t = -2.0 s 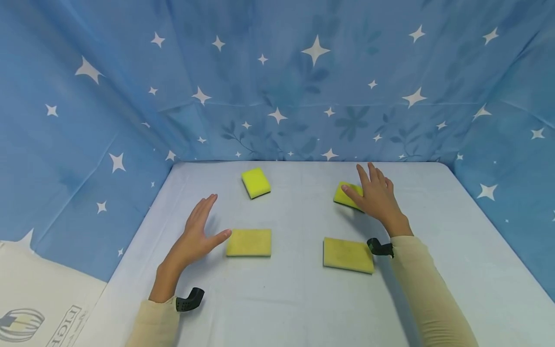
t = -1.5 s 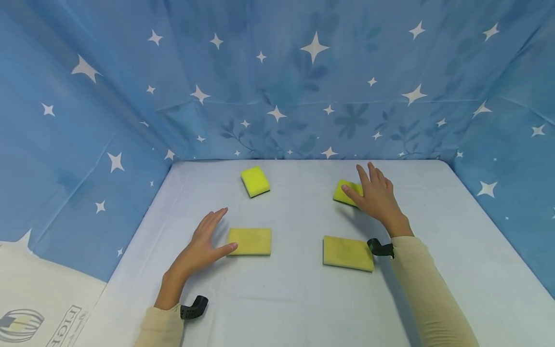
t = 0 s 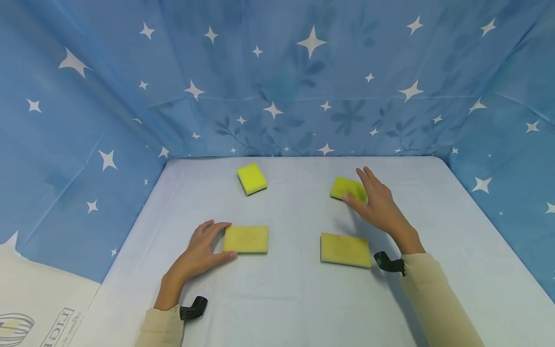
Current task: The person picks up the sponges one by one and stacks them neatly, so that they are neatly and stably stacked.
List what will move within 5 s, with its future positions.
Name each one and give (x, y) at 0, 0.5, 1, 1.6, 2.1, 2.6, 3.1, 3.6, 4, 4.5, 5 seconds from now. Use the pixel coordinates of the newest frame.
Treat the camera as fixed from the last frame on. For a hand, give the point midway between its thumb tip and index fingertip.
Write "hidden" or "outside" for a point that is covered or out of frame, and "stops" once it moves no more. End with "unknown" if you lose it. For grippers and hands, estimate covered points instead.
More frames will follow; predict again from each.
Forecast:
flat dull yellow sponge: (345, 251) (345, 251) (345, 251) (345, 251) (345, 250) (343, 249) (331, 243) (320, 235) (309, 230) (294, 229) (277, 231)
right hand: (356, 184) (360, 197) (363, 216) (357, 236) (354, 250) (352, 251) (340, 244) (330, 236) (319, 232) (302, 230) (285, 232)

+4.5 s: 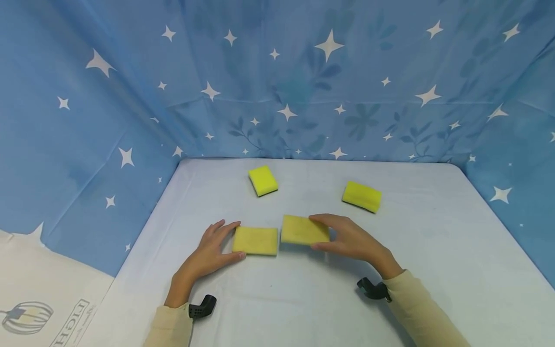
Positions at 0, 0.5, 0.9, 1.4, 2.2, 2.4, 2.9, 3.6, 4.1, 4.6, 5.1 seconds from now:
flat dull yellow sponge: (305, 231) (288, 233) (273, 232) (258, 234) (254, 237) stops
right hand: (314, 233) (297, 234) (282, 234) (267, 236) (262, 239) (262, 240) (264, 230) (306, 203) (345, 191) (370, 190) (372, 197)

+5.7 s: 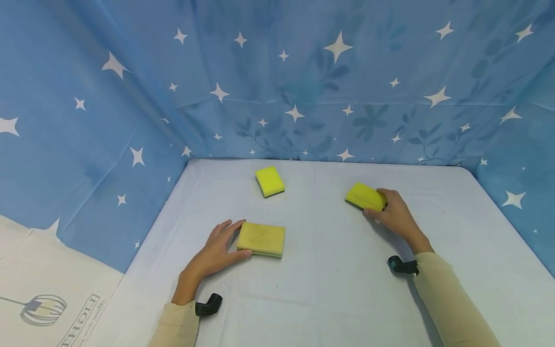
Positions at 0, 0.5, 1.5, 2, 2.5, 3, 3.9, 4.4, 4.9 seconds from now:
bright yellow scouring sponge: (366, 199) (354, 200) (324, 200) (309, 206) (295, 212) (282, 219) (265, 232) stops
right hand: (376, 201) (365, 202) (334, 202) (318, 209) (304, 214) (290, 222) (273, 235) stops

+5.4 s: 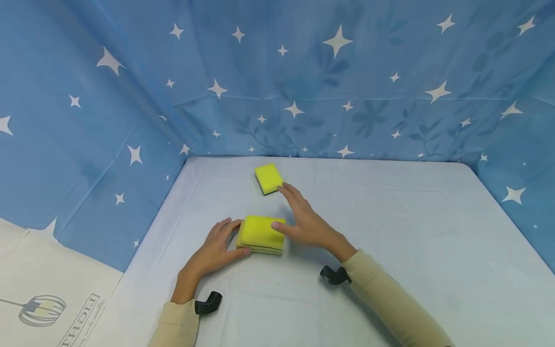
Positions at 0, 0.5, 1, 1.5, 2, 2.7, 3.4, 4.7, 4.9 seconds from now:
right hand: (279, 205) (285, 191) (286, 185) (283, 178) (281, 172) (274, 178) (273, 182) (279, 180) (280, 180)

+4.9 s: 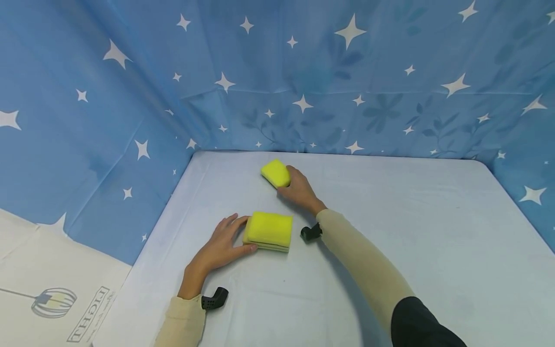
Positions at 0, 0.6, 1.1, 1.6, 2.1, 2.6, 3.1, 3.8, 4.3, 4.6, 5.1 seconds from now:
bright yellow scouring sponge: (277, 173) (277, 175) (280, 175) (283, 176) (283, 178) (284, 177) (285, 177) (284, 178) (288, 180) stops

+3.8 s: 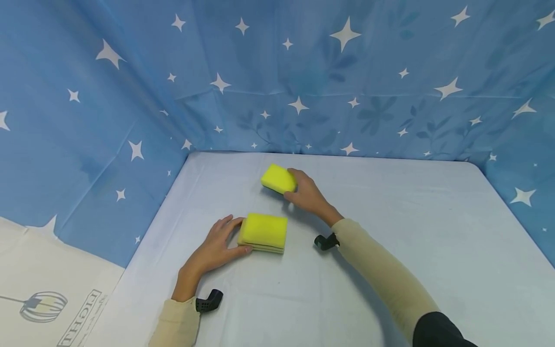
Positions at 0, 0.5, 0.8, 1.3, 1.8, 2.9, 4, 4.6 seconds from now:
right hand: (291, 180) (295, 182) (295, 183) stops

